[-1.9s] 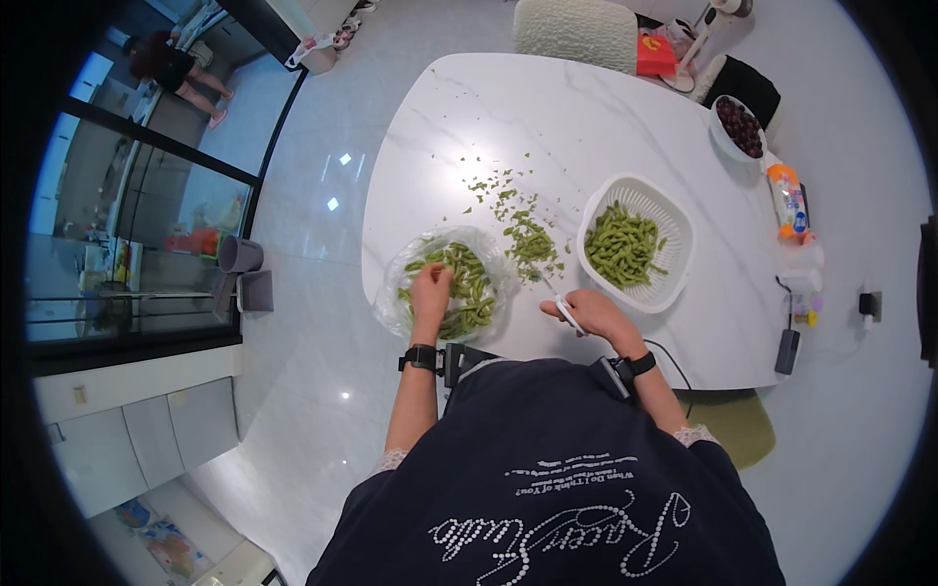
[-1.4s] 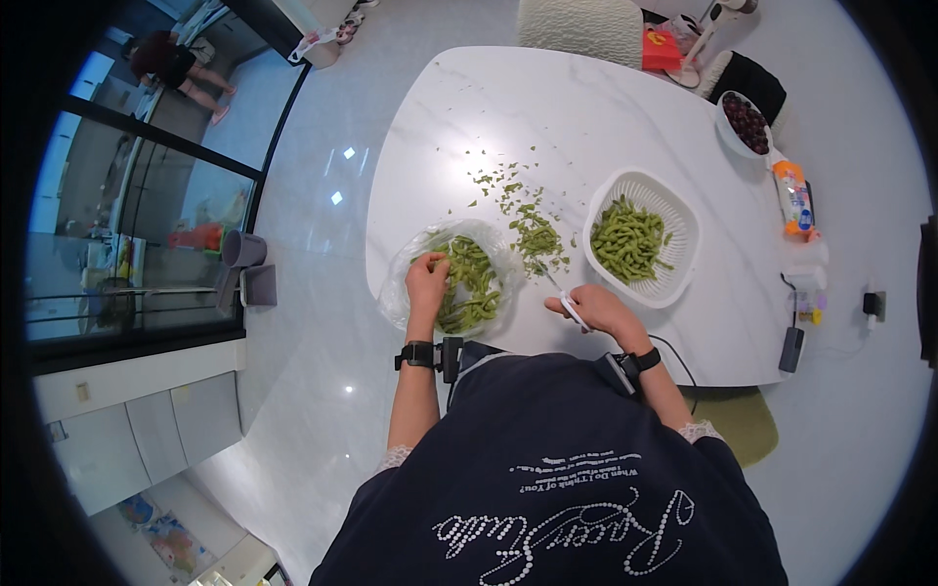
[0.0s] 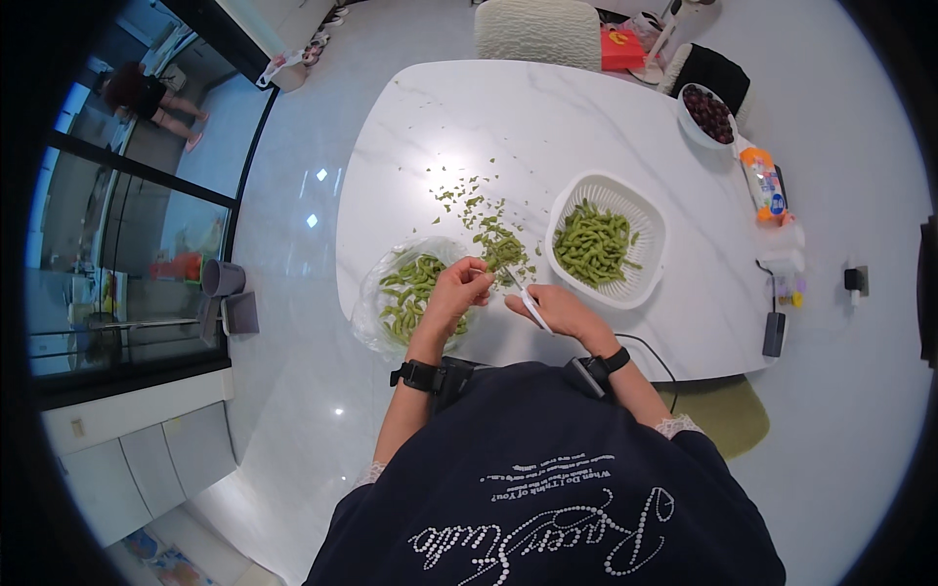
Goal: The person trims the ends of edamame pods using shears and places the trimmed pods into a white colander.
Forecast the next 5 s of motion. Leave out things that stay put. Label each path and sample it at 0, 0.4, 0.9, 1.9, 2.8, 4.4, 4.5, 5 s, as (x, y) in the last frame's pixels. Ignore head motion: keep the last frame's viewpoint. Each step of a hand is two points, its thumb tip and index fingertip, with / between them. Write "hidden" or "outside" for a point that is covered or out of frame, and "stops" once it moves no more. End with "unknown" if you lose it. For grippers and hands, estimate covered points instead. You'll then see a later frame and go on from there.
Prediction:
left hand: (491, 275)/(489, 272) (494, 272)/(493, 268) (486, 261)/(488, 262) (497, 265)/(496, 271) (430, 248)/(438, 248) (477, 272)/(482, 270) (472, 261)/(475, 260) (459, 254)/(460, 252)
right hand: (507, 302)/(532, 313) (513, 298)/(535, 313) (516, 295)/(541, 320) (515, 296)/(542, 323) (517, 307)/(555, 328) (505, 309)/(535, 324) stops

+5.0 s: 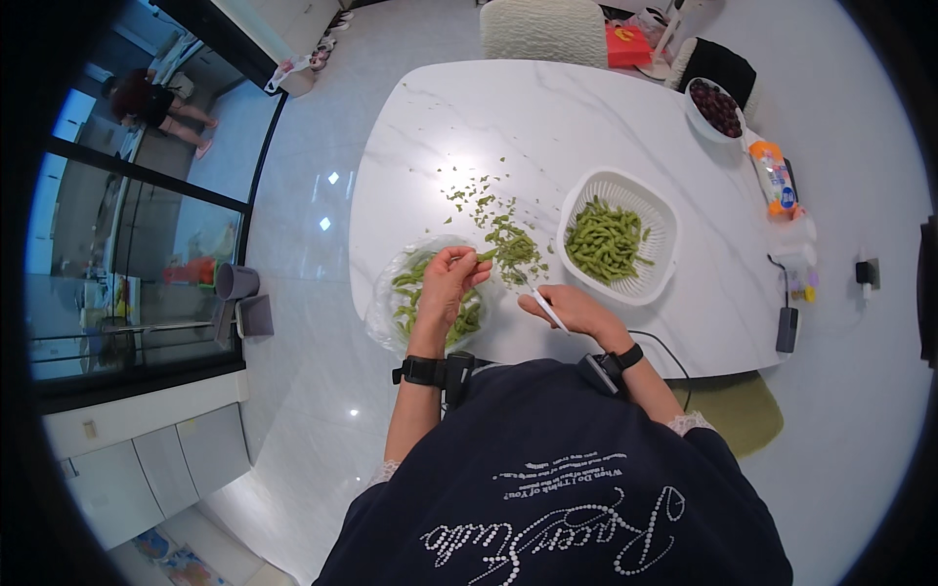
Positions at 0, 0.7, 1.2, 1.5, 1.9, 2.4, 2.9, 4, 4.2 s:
green edamame pod: (485, 256) (491, 258) (502, 273) (499, 268) (513, 257) hidden hidden hidden hidden
left hand: (472, 252)/(472, 251) (489, 259)/(485, 249) (501, 266)/(499, 260) (497, 265)/(497, 262) (506, 255)/(508, 251) (430, 266)/(435, 268) (467, 300)/(459, 294) (450, 290)/(446, 290) (454, 288)/(440, 277)

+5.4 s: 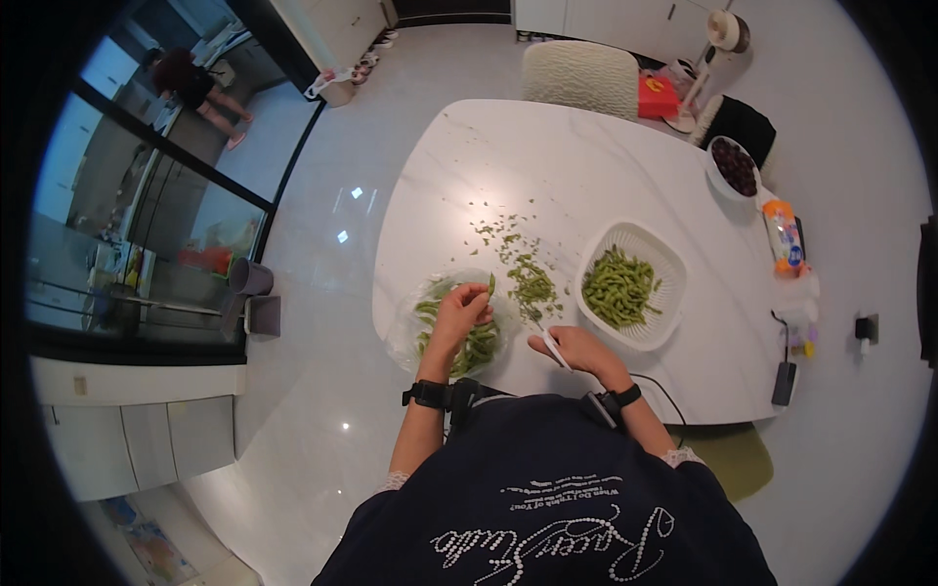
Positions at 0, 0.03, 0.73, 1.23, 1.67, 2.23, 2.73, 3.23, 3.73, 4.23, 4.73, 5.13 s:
green edamame pod: (491, 284) (497, 285) (510, 300) (507, 302) (521, 301) (510, 304) hidden hidden hidden hidden hidden hidden
green edamame pod: hidden hidden hidden hidden hidden hidden hidden hidden hidden (474, 310) (514, 302) (506, 296)
left hand: (484, 295)/(489, 292) (489, 295)/(493, 292) (504, 303)/(508, 296) (502, 295)/(498, 285) (517, 298)/(515, 291) (512, 306)/(510, 302) (546, 272)/(554, 258) (458, 320)/(456, 313) (451, 324)/(445, 317) (474, 314)/(472, 314) (511, 307)/(509, 307) (504, 297)/(502, 292)
right hand: (532, 342)/(557, 354) (531, 342)/(556, 353) (534, 337)/(557, 352) (535, 333)/(558, 352) (534, 336)/(555, 350) (540, 340)/(572, 363) (539, 343)/(574, 365) (535, 343)/(571, 362) (533, 342)/(571, 363) (528, 345)/(561, 361) stops

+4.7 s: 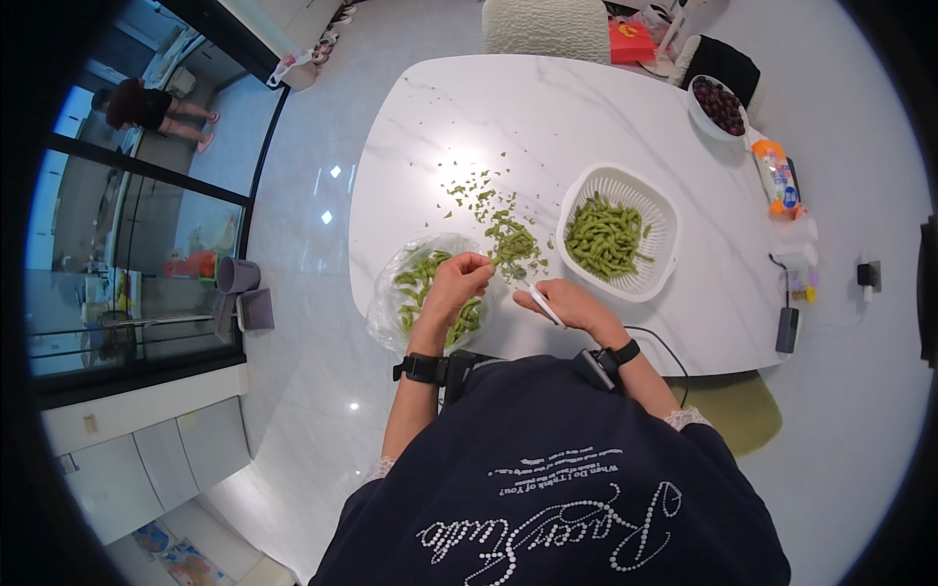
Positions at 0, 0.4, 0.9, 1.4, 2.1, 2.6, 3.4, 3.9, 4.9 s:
left hand: (491, 268)/(490, 267) (483, 258)/(482, 253) (489, 254)/(485, 253) (496, 261)/(494, 261) (444, 278)/(447, 276) (464, 298)/(459, 297) (495, 258)/(496, 255) (498, 260)/(500, 257) (486, 251)/(482, 247)
right hand: (516, 298)/(545, 311) (520, 297)/(552, 316) (515, 298)/(542, 311) (527, 296)/(565, 321) (528, 304)/(565, 320) (526, 306)/(554, 315) (524, 289)/(549, 304) stops

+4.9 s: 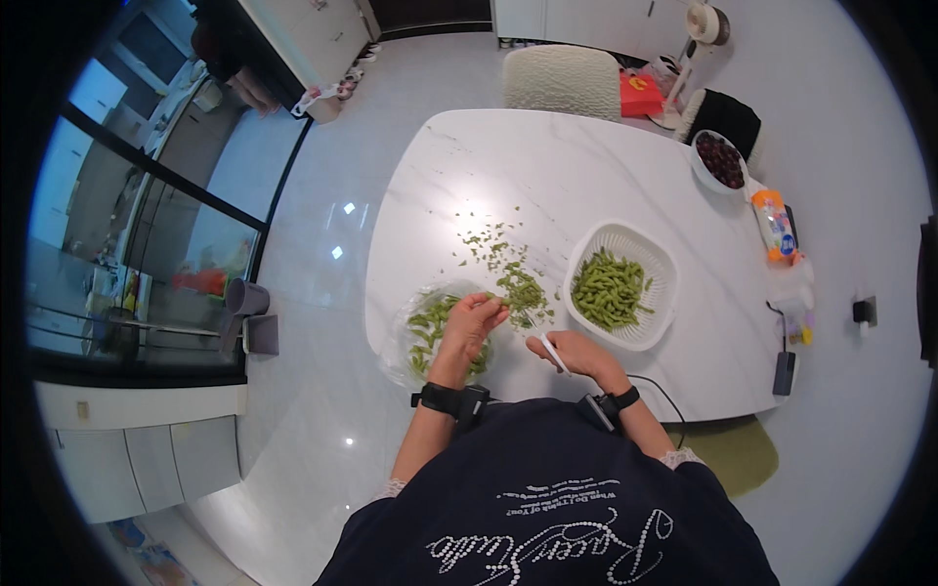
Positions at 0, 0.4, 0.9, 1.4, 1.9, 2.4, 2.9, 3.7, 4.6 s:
green edamame pod: (500, 302) (519, 308) (524, 310) (553, 284) hidden hidden hidden hidden hidden
green edamame pod: hidden hidden hidden hidden hidden hidden (455, 318) (499, 296) (507, 303)
left hand: (498, 299)/(494, 296) (511, 301)/(509, 301) (518, 301)/(512, 300) (547, 283)/(549, 277) (454, 308)/(460, 306) (466, 345)/(458, 330) (455, 320)/(451, 315) (492, 300)/(496, 292) (500, 296)/(500, 290)

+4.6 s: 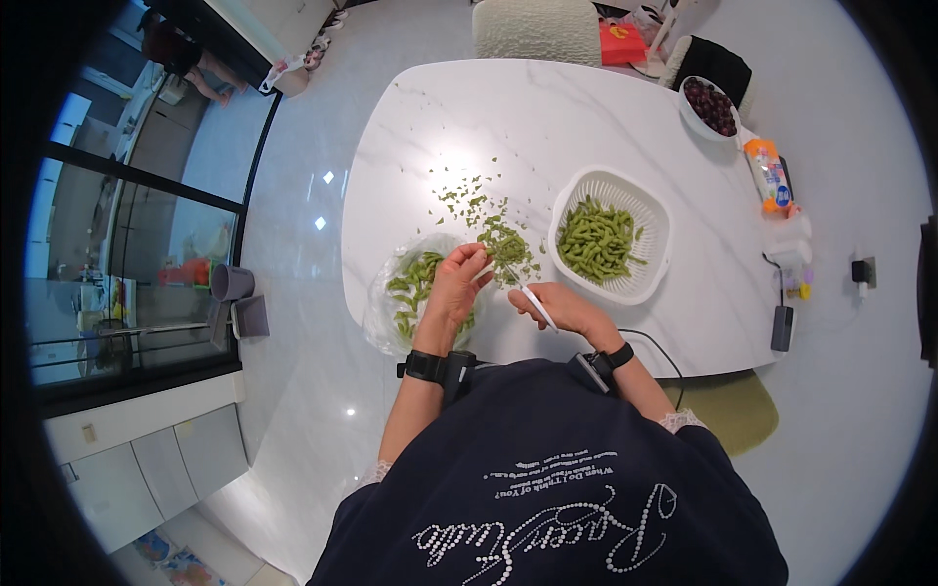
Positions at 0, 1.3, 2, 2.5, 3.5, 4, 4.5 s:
white-handled kitchen shears: (529, 294) (529, 298) (532, 307) (552, 320) (543, 316) (558, 305) (540, 292)
green edamame pod: (488, 259) (485, 255) (504, 274) hidden hidden hidden hidden
left hand: (481, 253)/(480, 247) (477, 255)/(478, 254) (494, 270)/(496, 270) (558, 229)/(564, 225) (488, 305)/(496, 308) (484, 301)/(494, 305) (492, 293)/(497, 298)
right hand: (511, 294)/(534, 317) (513, 298)/(541, 316) (517, 310)/(546, 333) (540, 326)/(557, 346) (530, 327)/(536, 324) (543, 311)/(541, 324) (528, 299)/(519, 295)

